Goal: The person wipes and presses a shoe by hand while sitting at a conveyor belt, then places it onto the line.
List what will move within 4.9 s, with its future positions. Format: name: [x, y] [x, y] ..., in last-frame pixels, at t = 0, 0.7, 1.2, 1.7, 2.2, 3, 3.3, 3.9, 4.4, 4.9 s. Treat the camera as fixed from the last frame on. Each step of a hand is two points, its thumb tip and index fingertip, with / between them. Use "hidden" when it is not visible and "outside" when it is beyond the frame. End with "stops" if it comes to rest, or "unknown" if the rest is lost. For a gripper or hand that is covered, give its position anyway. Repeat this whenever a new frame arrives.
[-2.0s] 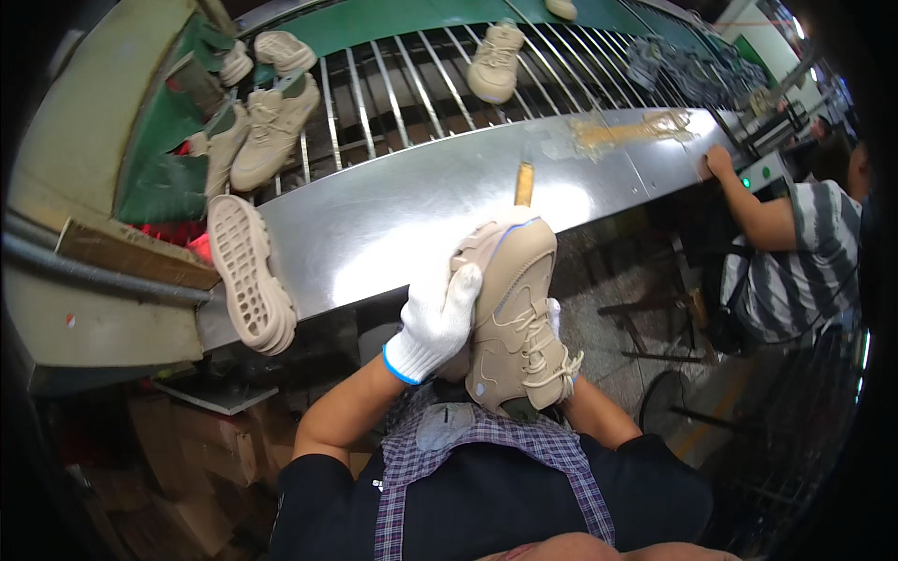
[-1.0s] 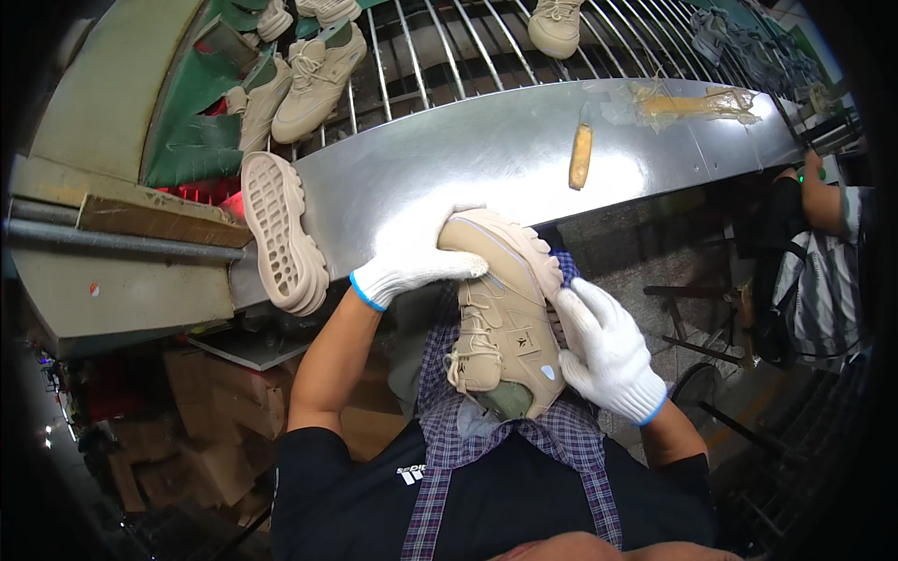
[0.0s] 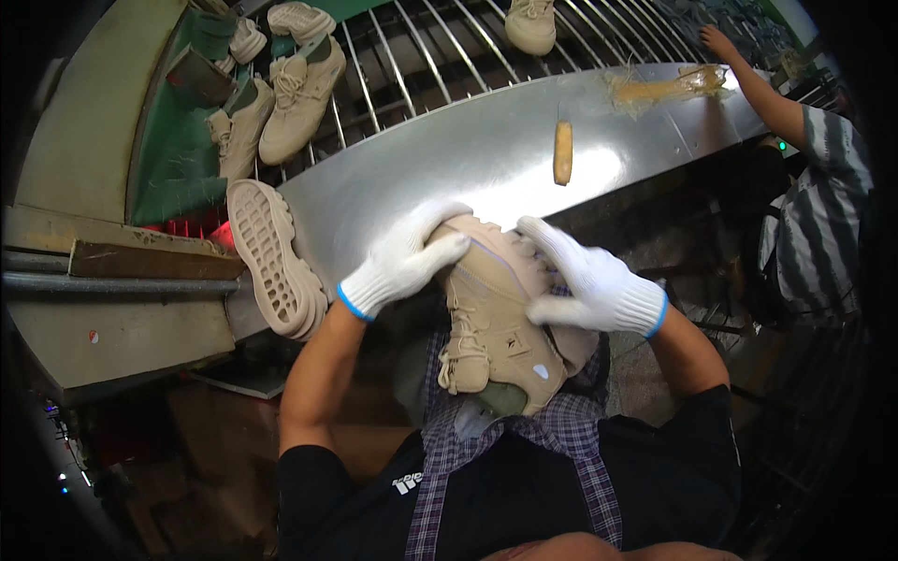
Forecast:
beige sneaker with chunky sole: [502, 316] [504, 319] [502, 307] [501, 317] [521, 293] [520, 316] [539, 308] [545, 288] [555, 278] [560, 280]
left hand: [463, 248]/[462, 216] [493, 229]/[476, 220] [428, 193]/[461, 206] [456, 204]/[451, 175] [411, 271]/[457, 261] [495, 337]/[481, 256] [509, 236]/[515, 230] [563, 352]/[525, 299] [574, 338]/[530, 287] [570, 341]/[514, 269]
right hand: [535, 307]/[528, 219] [538, 303]/[520, 236] [524, 317]/[516, 248] [479, 290]/[466, 164] [631, 339]/[602, 207] [568, 300]/[567, 257] [588, 341]/[556, 290] [558, 359]/[572, 285] [584, 322]/[587, 260] [592, 286]/[571, 269]

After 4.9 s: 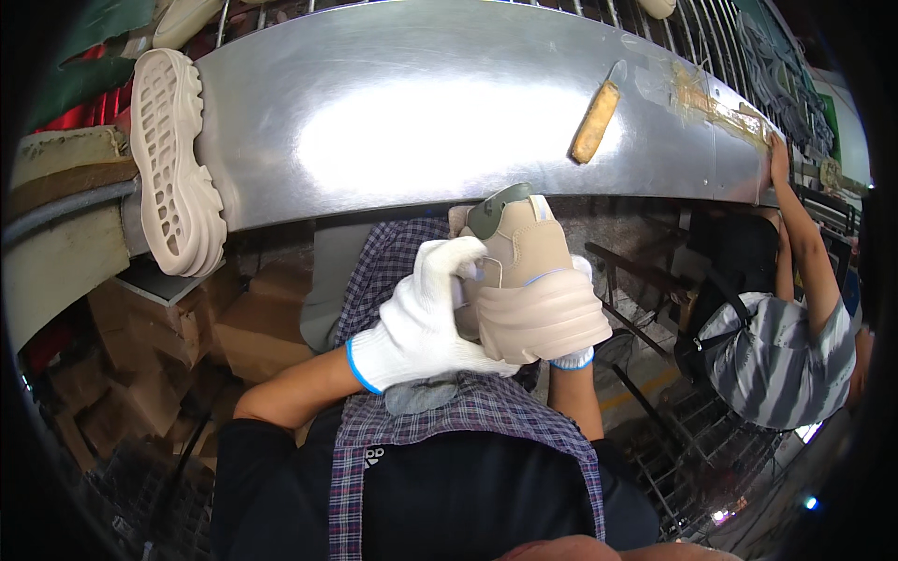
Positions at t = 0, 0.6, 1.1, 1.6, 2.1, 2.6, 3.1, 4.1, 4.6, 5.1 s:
beige sneaker with chunky sole: [526, 278] [448, 378] [472, 465] [683, 259] [565, 56] [439, 22] [476, 29] [436, 113] [376, 136] [373, 136]
left hand: [513, 364]/[479, 254] [426, 269]/[458, 307] [389, 446]/[455, 363] [578, 369]/[625, 251] [576, 22]/outside outside [408, 113]/outside [481, 247]/[534, 215] [442, 256]/[479, 232] [409, 261]/[447, 240]
right hand: [556, 292]/[540, 257] [461, 408]/[485, 363] [497, 451]/[519, 381] [805, 177]/[750, 50] unknown

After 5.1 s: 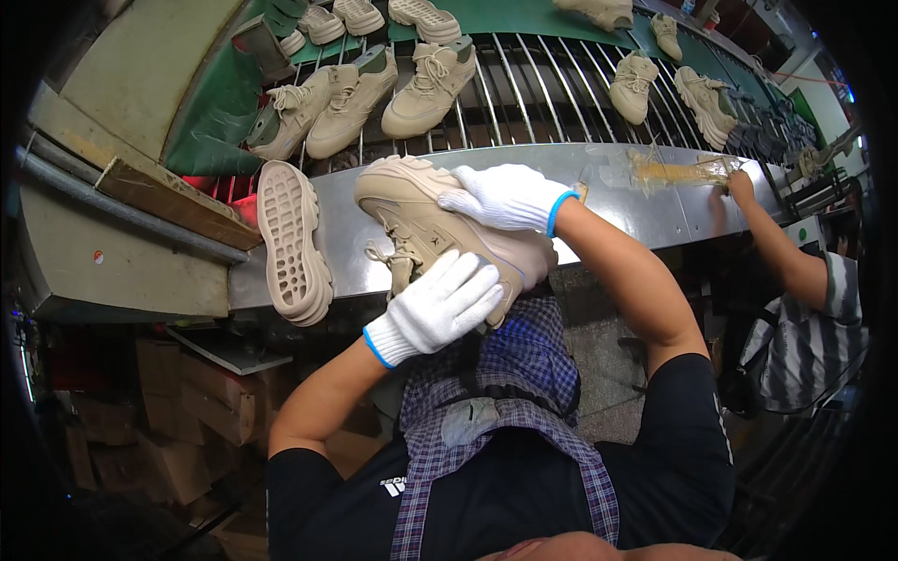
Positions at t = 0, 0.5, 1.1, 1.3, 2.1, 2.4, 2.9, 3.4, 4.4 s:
beige sneaker with chunky sole: [449, 231] [456, 206] [489, 141] [560, 93] stops
beige laced shoe upper: [633, 87] [633, 87] [633, 87] [633, 87] [654, 107] [643, 69] [465, 349] [560, 316] [556, 350]
beige rubber sole with grid pattern: [293, 241] [293, 241] [293, 241] [293, 241] [293, 241] [293, 241] [293, 241] [318, 247] [520, 284]
left hand: [474, 310]/[498, 287] [453, 272]/[470, 220] [419, 258]/[401, 213] [420, 260]/[406, 233] [441, 247]/[430, 245] [450, 234]/[438, 230] [454, 280]/[503, 253] [343, 172]/[313, 146] [536, 312]/[535, 251]
right hand: [443, 200]/[465, 183] [535, 203]/[508, 182] [561, 154]/[531, 139] [599, 101]/[602, 88] [674, 88]/[682, 93] [681, 68]/[677, 67] [526, 297]/[497, 279] [586, 296]/[567, 287] [560, 335]/[531, 333]

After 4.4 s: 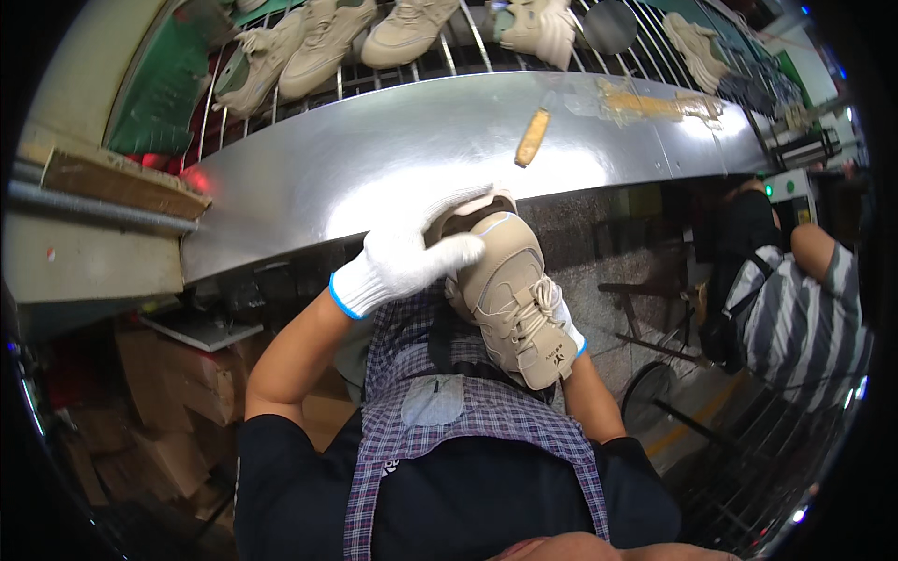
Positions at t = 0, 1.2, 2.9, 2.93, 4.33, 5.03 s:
beige laced shoe upper: [516, 297] [531, 285] [557, 302] [556, 301] [435, 331] [443, 309]
beige rubber sole with grid pattern: [466, 224] [480, 246] [527, 247] [525, 247] [477, 264] [524, 317]
left hand: [483, 256]/[478, 186] [512, 262]/[514, 181] [509, 294]/[524, 233] [506, 297]/[522, 236] [419, 276]/[422, 201] [435, 274]/[439, 188]
right hand: [526, 279]/[494, 278] [535, 267]/[499, 255] [544, 286]/[510, 279] [543, 286]/[510, 280] [526, 376]/[512, 319] [430, 201]/[422, 172]

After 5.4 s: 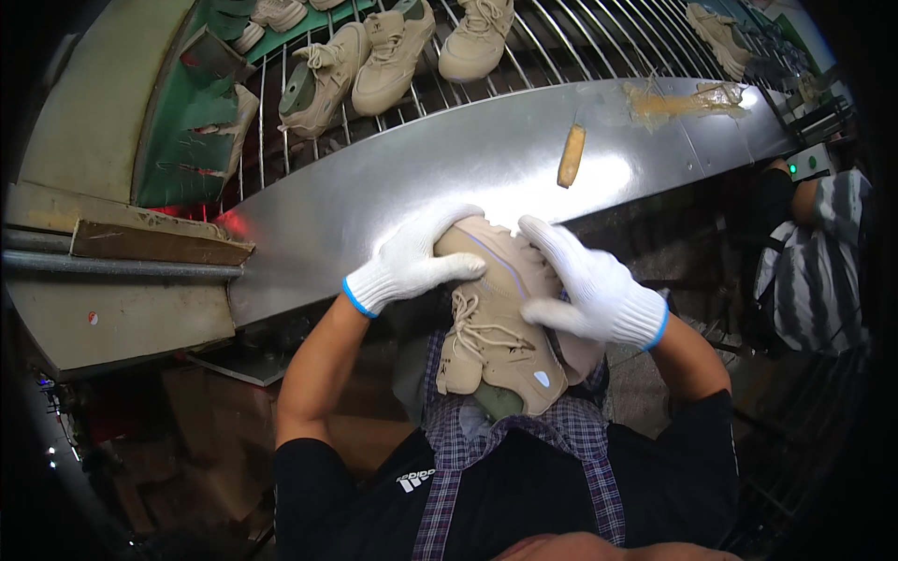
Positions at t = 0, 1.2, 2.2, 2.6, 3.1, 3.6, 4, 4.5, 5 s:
beige laced shoe upper: [494, 323] [487, 328] [478, 298] [549, 338] [509, 305] [526, 259] [531, 257] [538, 259] [492, 320]
beige rubber sole with grid pattern: [550, 288] [516, 266] [516, 267] [584, 324] [571, 352] [569, 320] [568, 304] [571, 305] [515, 381]
left hand: [477, 269]/[473, 214] [439, 206]/[454, 205] [465, 302]/[453, 229] [538, 335]/[533, 266] [516, 244]/[515, 234] [558, 352]/[534, 296] [570, 338]/[528, 289] [568, 336]/[503, 256] [480, 259]/[507, 271]
right hand: [529, 302]/[526, 217] [530, 348]/[519, 288] [609, 264]/[538, 243] [507, 288]/[498, 225] [587, 342]/[575, 332] [567, 365]/[575, 282] [583, 316]/[589, 266] [593, 269]/[591, 269] [547, 406]/[538, 341]

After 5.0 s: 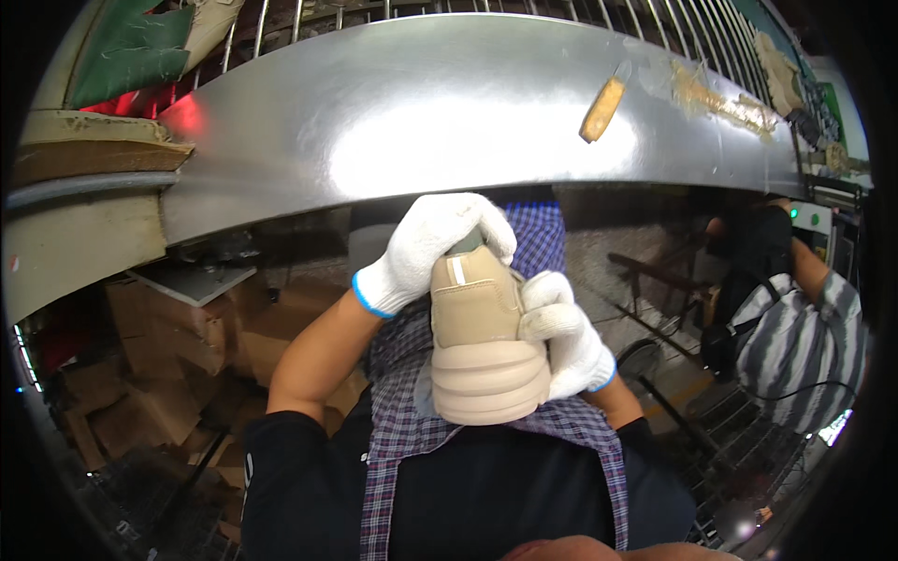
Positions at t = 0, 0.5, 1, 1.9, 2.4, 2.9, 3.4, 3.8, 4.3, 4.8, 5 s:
beige laced shoe upper: [474, 295] [492, 327] [504, 151] outside outside outside outside outside outside [357, 85] [419, 122]
beige rubber sole with grid pattern: [488, 379] [500, 402] [631, 66] outside outside outside outside outside outside [382, 17] [426, 61]
wooden-handled knife: [605, 105] [605, 105] [630, 100] [686, 91] [666, 1] [612, 93] [644, 81] [644, 81] [644, 81] [604, 80] [653, 108]
left hand: [478, 214]/[508, 235] [498, 241]/[518, 276] [543, 275]/[454, 127] [573, 68]/outside [590, 11]/outside outside outside outside outside [272, 76]/[246, 79] [343, 158]/[322, 164]
right hand: [515, 404]/[523, 330] [511, 409]/[532, 331] [609, 69]/[588, 19] [676, 133]/[665, 82] [640, 61]/outside [615, 95]/[630, 67] outside outside outside [599, 100]/[596, 65] [655, 133]/[659, 103]

